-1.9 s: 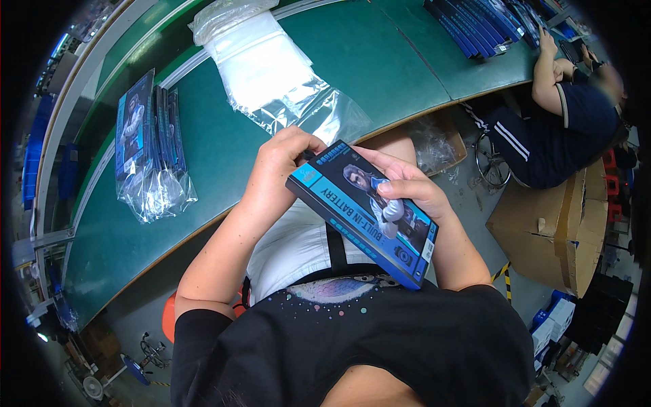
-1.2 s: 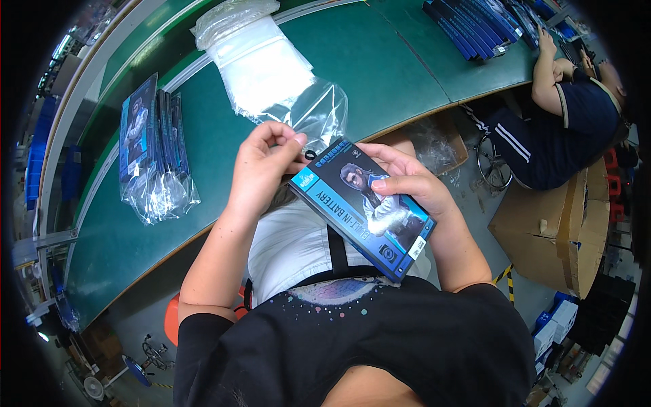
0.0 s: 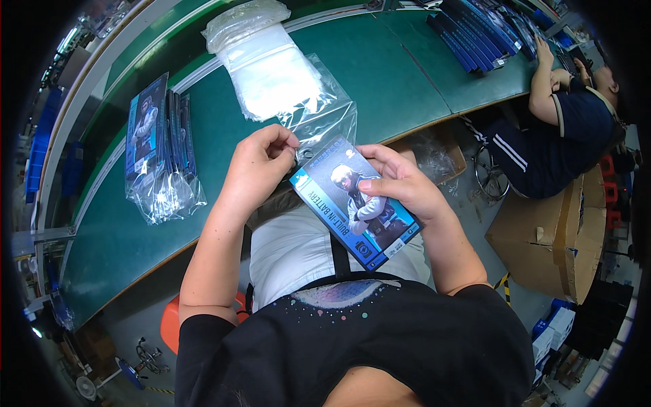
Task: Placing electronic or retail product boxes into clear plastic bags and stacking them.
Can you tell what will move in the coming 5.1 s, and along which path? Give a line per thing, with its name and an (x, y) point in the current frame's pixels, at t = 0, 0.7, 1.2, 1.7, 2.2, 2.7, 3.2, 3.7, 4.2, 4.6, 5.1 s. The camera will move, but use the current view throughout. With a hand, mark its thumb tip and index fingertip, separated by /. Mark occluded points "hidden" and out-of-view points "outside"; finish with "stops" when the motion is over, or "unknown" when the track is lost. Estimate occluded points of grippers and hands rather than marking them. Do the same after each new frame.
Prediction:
blue battery box: (355, 200) (353, 197) (349, 190) (340, 175) (292, 171) (284, 126) (438, 143) (359, 168) (311, 182) (273, 179) (287, 196)
clear plastic bag: (320, 117) (313, 115) (321, 119) (324, 109) (269, 148) (273, 113) (411, 149) (351, 173) (301, 187) (264, 185) (279, 199)
left hand: (289, 152)/(293, 147) (287, 159)/(293, 153) (287, 158)/(291, 148) (294, 155)/(281, 137) (247, 127)/(272, 120) (291, 159)/(329, 142) (308, 177)/(354, 184) (301, 192)/(319, 178) (259, 207)/(270, 172) (221, 207)/(231, 179) (229, 208)/(247, 176)
right hand: (362, 185)/(348, 153) (365, 177)/(357, 142) (357, 171)/(355, 135) (356, 170)/(359, 151) (333, 239)/(328, 149) (333, 184)/(319, 126) (416, 142)/(405, 131) (321, 215)/(306, 201) (363, 152)/(383, 164) (393, 127)/(388, 140) (365, 184)/(372, 204)

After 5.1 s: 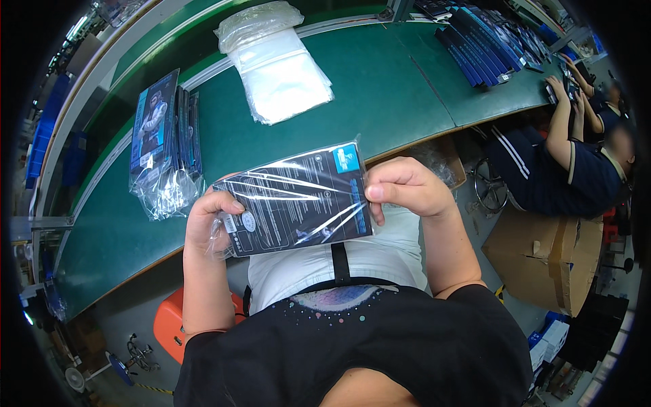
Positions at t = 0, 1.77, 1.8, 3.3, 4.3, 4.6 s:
blue battery box: (295, 199) (149, 133) (148, 132) (142, 123) stops
clear plastic bag: (287, 201) (153, 149) (152, 148) (143, 140) stops
blue battery box: hidden hidden hidden (450, 47) (425, 32) (412, 71)
left hand: (234, 208)/(254, 178) (166, 137)/(148, 121) (164, 138)/(146, 122) (263, 138)/(260, 113) (265, 110)/(269, 99) (264, 110)/(268, 99)
right hand: (371, 192)/(377, 212) (374, 150)/(378, 126) (373, 150)/(377, 126) (423, 118)/(481, 107) (415, 60)/(444, 18) (415, 74)/(392, 39)

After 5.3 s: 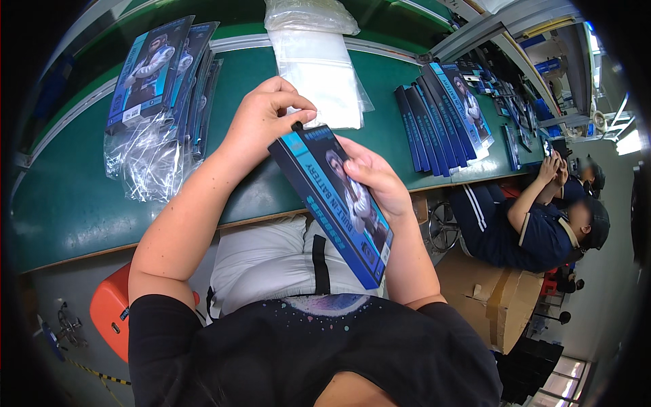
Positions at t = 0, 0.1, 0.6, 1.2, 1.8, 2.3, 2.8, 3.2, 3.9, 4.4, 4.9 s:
blue battery box: (336, 201) (331, 183) (345, 177) (349, 164) (309, 134) (437, 179) (338, 164) (95, 52) (139, 74) stops
clear plastic bag: (318, 81) (317, 78) (319, 82) (342, 85) (286, 103) (417, 183) (328, 180) (95, 65) (132, 100) stops
left hand: (306, 118)/(309, 108) (303, 116)/(306, 105) (290, 113)/(296, 106) (316, 126)/(315, 108) (280, 74)/(304, 79) (348, 152)/(372, 183) (305, 175)/(322, 149) (98, 88)/(88, 37) (315, 141)/(315, 123) (315, 133)/(310, 124) (316, 130)/(312, 120)
right hand: (348, 160)/(322, 136) (343, 144)/(320, 121) (355, 143)/(354, 120) (373, 137)/(378, 141) (329, 208)/(356, 121) (455, 170)/(455, 167) (409, 159)/(410, 141) (372, 145)/(378, 131) (369, 145)/(372, 138) (387, 154)/(386, 143) (432, 160)/(443, 136)

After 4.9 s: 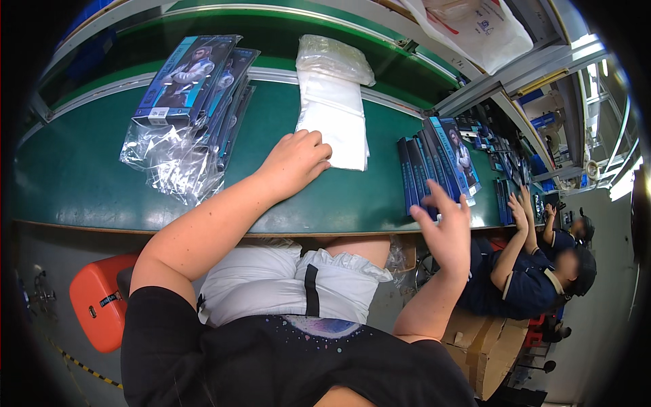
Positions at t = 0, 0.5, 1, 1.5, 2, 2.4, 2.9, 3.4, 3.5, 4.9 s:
blue battery box: (457, 155) (454, 152) (425, 170) (330, 205) (392, 185) (383, 198) (384, 190) (374, 195) (372, 195) (459, 277)
left hand: (325, 167)/(323, 158) (322, 155)/(320, 145) (319, 144)/(316, 142) (320, 155)/(326, 143) (317, 139)/(323, 133) (325, 148)/(320, 146) (314, 144)/(317, 141) (319, 147)/(317, 145) (319, 148)/(316, 145) (317, 153)/(313, 150)
right hand: (423, 205)/(435, 185) (439, 176)/(473, 157) (416, 220)/(445, 174) (329, 247)/(351, 188) (417, 192)/(378, 168) (399, 181)/(345, 182) (389, 174)/(358, 165) (382, 183)/(356, 170) (381, 183)/(354, 170) (461, 258)/(440, 254)

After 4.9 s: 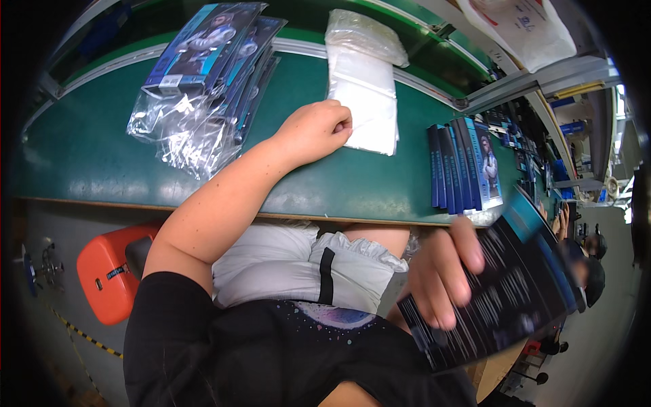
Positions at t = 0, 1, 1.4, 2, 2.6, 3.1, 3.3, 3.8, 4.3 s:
blue battery box: (493, 290) (499, 345) (393, 185) (369, 177) (365, 192) (374, 199) (368, 198) (390, 206) (361, 176)
left hand: (346, 132)/(343, 128) (356, 128)/(353, 125) (356, 115)/(357, 109) (345, 120)/(350, 111) (343, 127)/(348, 119) (349, 120)/(348, 115) (347, 119)/(347, 115) (349, 122)/(350, 117) (343, 124)/(347, 116)
right hand: (494, 267)/(476, 261) (545, 293)/(536, 311) (406, 185)/(389, 164) (389, 166)/(372, 141) (390, 174)/(364, 145) (392, 184)/(388, 156) (387, 183)/(386, 156) (411, 188)/(391, 163) (385, 158)/(366, 131)

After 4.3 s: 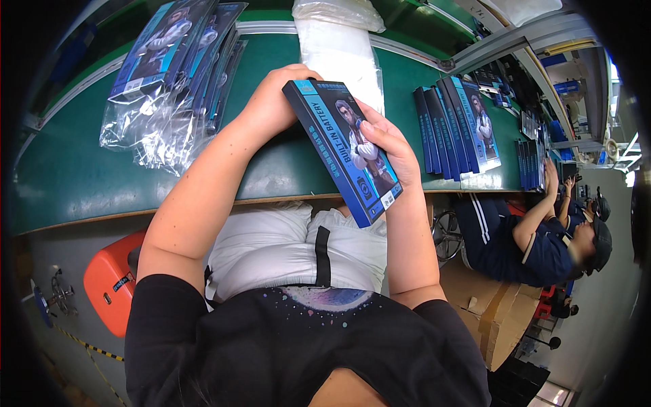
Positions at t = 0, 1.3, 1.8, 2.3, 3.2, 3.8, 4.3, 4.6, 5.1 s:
blue battery box: (344, 149) (370, 146) (518, 219) (407, 223) (405, 221) (403, 223) (365, 201) (367, 191) (367, 194)
clear plastic bag: (343, 71) (376, 85) (527, 199) (395, 204) hidden hidden hidden hidden hidden
left hand: (319, 97)/(323, 89) (319, 98)/(320, 90) (316, 115)/(327, 103) (329, 114)/(345, 104) (341, 120)/(352, 113) (357, 129)/(352, 120) (346, 117)/(348, 113) (351, 130)/(356, 120) (358, 118)/(361, 112)
right hand: (365, 126)/(345, 102) (379, 145)/(396, 116) (529, 239)/(531, 234) (417, 228)/(416, 224) (413, 221)/(407, 217) (428, 216)/(401, 182) (390, 183)/(358, 146) (391, 166)/(371, 132) (380, 180)/(395, 141)

